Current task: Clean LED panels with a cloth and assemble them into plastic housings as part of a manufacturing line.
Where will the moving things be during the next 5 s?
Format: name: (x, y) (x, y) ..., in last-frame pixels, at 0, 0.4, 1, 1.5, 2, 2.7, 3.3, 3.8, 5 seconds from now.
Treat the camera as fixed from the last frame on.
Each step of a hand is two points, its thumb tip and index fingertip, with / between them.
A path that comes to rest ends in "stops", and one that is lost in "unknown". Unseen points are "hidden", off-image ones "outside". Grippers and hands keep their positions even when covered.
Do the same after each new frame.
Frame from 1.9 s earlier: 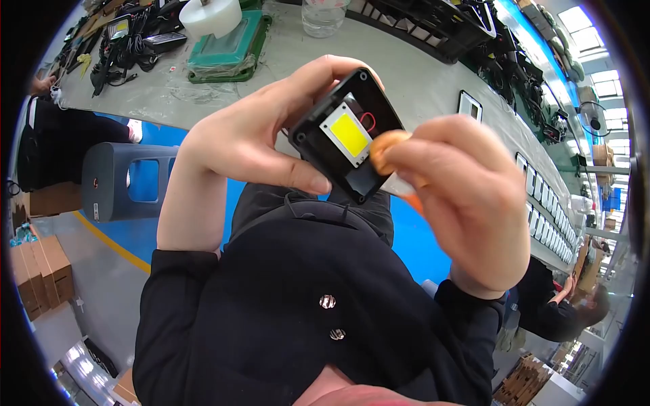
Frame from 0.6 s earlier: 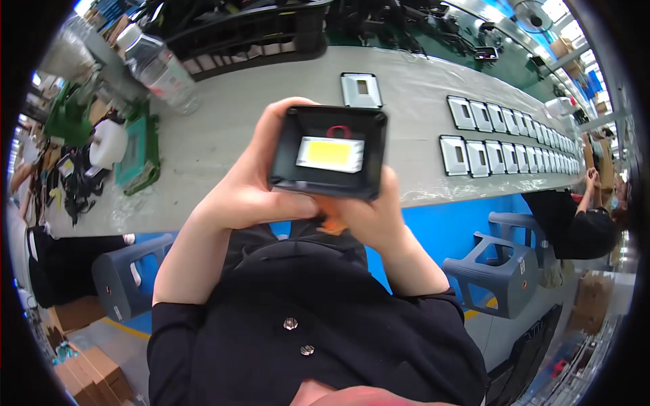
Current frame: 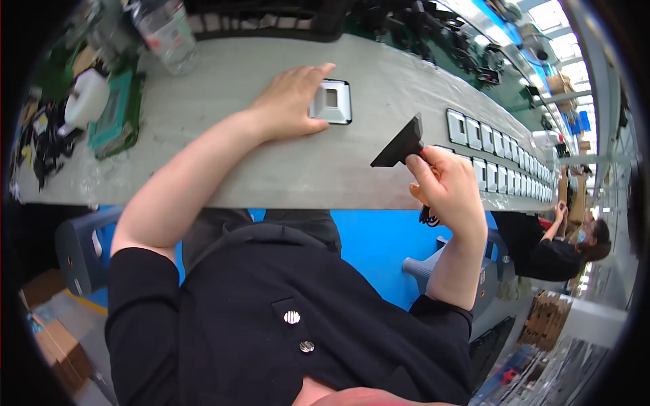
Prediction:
orange cloth: (417, 191) (375, 163) (329, 157) (350, 152) (243, 128) (154, 116) hidden hidden (447, 195)
black LED housing with cable: (400, 144) (283, 143) (262, 149) (271, 144) (225, 156) (120, 112) (128, 104) (122, 108) hidden
silver reflector cover with black rim: (331, 101) (253, 149) (246, 159) hidden hidden hidden hidden hidden hidden
left hand: (321, 120)/(333, 66) (250, 178)/(234, 104) (259, 172)/(239, 103) (266, 163)/(261, 123) (226, 184)/(212, 133) (115, 128)/(98, 94) (124, 127)/(106, 81) (120, 121)/(103, 70) (125, 90)/(114, 72)
right hand: (410, 160)/(422, 176) (295, 140)/(333, 146) (278, 142)/(301, 150) (297, 117)/(316, 124) (276, 170)/(276, 162) (129, 121)/(138, 103) unknown

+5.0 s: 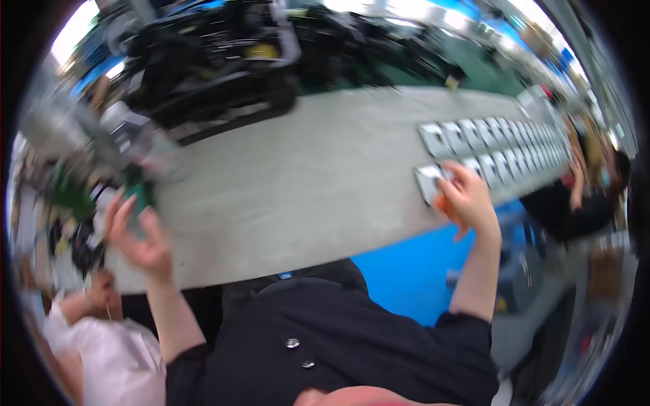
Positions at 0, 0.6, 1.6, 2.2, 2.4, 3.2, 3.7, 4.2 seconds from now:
orange cloth: (449, 210) (467, 268) (362, 258) (327, 306) (353, 312) (355, 182) (389, 277) (406, 273)
black LED housing with cable: hidden hidden (371, 190) (279, 248) (302, 258) (352, 165) (363, 260) (418, 285)
left hand: (139, 211)/(125, 200) (212, 49)/(199, 35) (260, 140)/(294, 105) (303, 305)/(279, 220) (322, 302)/(310, 214) (363, 205)/(338, 122) (374, 269)/(357, 246) (419, 294)/(428, 249)
right hand: (444, 182)/(447, 166) (459, 243)/(454, 226) (385, 218)/(372, 129) (300, 254)/(288, 249) (337, 270)/(312, 245) (378, 193)/(364, 181) (387, 283)/(383, 275) (426, 289)/(425, 287)

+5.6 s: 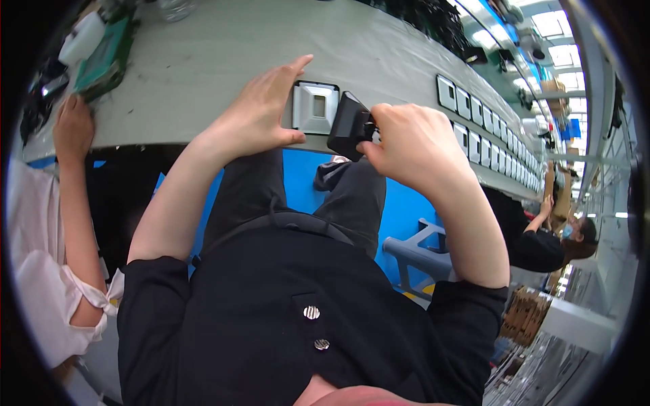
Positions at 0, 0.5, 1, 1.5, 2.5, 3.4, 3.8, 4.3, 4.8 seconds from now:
orange cloth: hidden hidden (344, 94) (411, 163) (433, 209) (415, 204) (395, 60) (353, 34) (355, 26)
black LED housing with cable: (350, 126) (317, 111) (289, 81) (195, 46) stops
silver reflector cover with black rim: (315, 108) (292, 113) hidden hidden hidden hidden hidden hidden hidden
left hand: (300, 133)/(311, 56) (300, 137)/(301, 53) (275, 104)/(273, 61) outside unknown
right hand: (373, 145)/(389, 134) (351, 113)/(352, 111) (336, 107)/(340, 73) (401, 166)/(403, 131) (426, 206)/(430, 183) (408, 199)/(410, 179) (382, 15)/(384, 17) outside outside

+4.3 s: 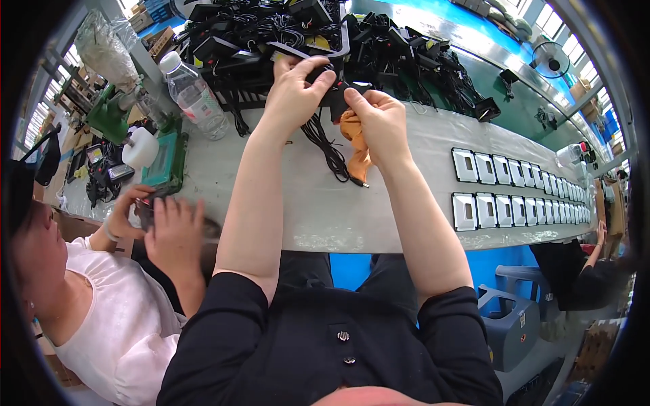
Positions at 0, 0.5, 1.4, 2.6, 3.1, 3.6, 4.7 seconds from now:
orange cloth: (355, 142) (353, 137) (335, 120) (441, 293) (482, 300) (520, 209) (461, 307)
black LED housing with cable: (338, 98) (346, 87) (339, 75) (431, 256) (488, 264) (563, 214) (437, 279)
left hand: (330, 74)/(321, 62) (304, 82)/(305, 75) (315, 57)/(308, 59) (384, 255)/(419, 220) (218, 309)/(220, 305) (113, 235)/(109, 216) (425, 314)/(459, 244)
right hand: (349, 88)/(348, 105) (345, 89)/(346, 104) (330, 98)/(335, 104) (456, 289)/(461, 274) (492, 265)/(483, 260) (561, 216)/(542, 224) (456, 269)/(444, 252)

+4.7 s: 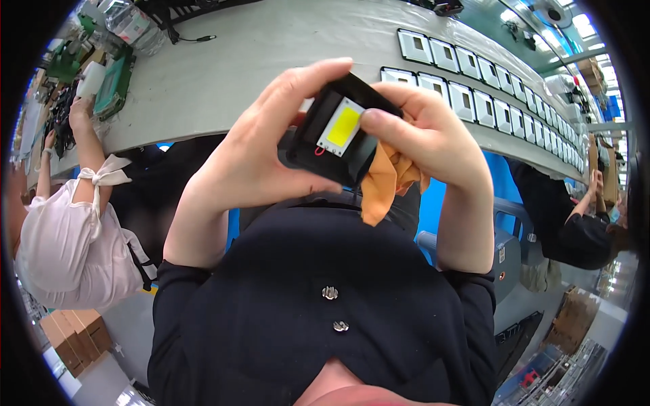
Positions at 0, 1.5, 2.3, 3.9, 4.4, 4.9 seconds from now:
orange cloth: (389, 181) (432, 220) (438, 151) (308, 49) outside (301, 4)
black LED housing with cable: (340, 129) (444, 151) (388, 83) (190, 78) (120, 97) (94, 120)
black LED housing with cable: hidden hidden hidden hidden outside (236, 2)
silver reflector cover with black rim: (398, 79) (398, 79) (327, 88) hidden hidden hidden
left hand: (333, 184)/(347, 67) (381, 211)/(445, 93) (316, 110)/(320, 49) (214, 92)/(195, 74) (169, 89)/(156, 73) (213, 26)/outside
right hand: (367, 117)/(358, 105) (445, 147)/(407, 120) (422, 133)/(424, 93) (273, 29)/(271, 4) outside outside

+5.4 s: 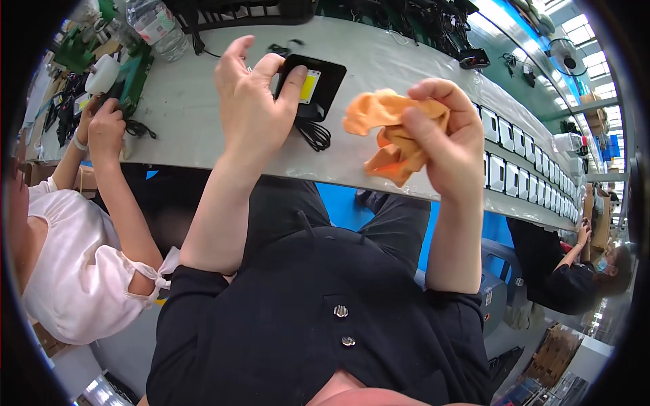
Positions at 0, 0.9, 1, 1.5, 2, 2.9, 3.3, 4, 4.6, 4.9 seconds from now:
orange cloth: (396, 132) (321, 121) (329, 109) (425, 161) (401, 157) (378, 164) (383, 157) (393, 145) (380, 112) (392, 182)
black LED housing with cable: (309, 87) (333, 100) (339, 103) (331, 115) (325, 57) (230, 91) (251, 88) (272, 97) (239, 71) (361, 101)
black LED housing with cable: hidden hidden hidden hidden hidden (328, 122) (310, 116) (342, 94) (349, 80) (406, 60)
left hand: (299, 70)/(278, 68) (305, 75)/(327, 60) (310, 80)/(332, 65) (282, 65)/(329, 53) (278, 7)/(329, 25) (209, 71)/(235, 70) (231, 73)/(258, 74) (240, 77)/(265, 70) (194, 56)/(220, 44) (313, 15)/(359, 28)
right hand: (399, 109)/(403, 83) (343, 140)/(332, 124) (346, 127)/(336, 115) (450, 150)/(446, 136) (397, 103)/(379, 63) (354, 114)/(356, 101) (309, 120)/(307, 89) (322, 119)/(313, 107) (351, 78)/(336, 44) (383, 128)/(367, 87)

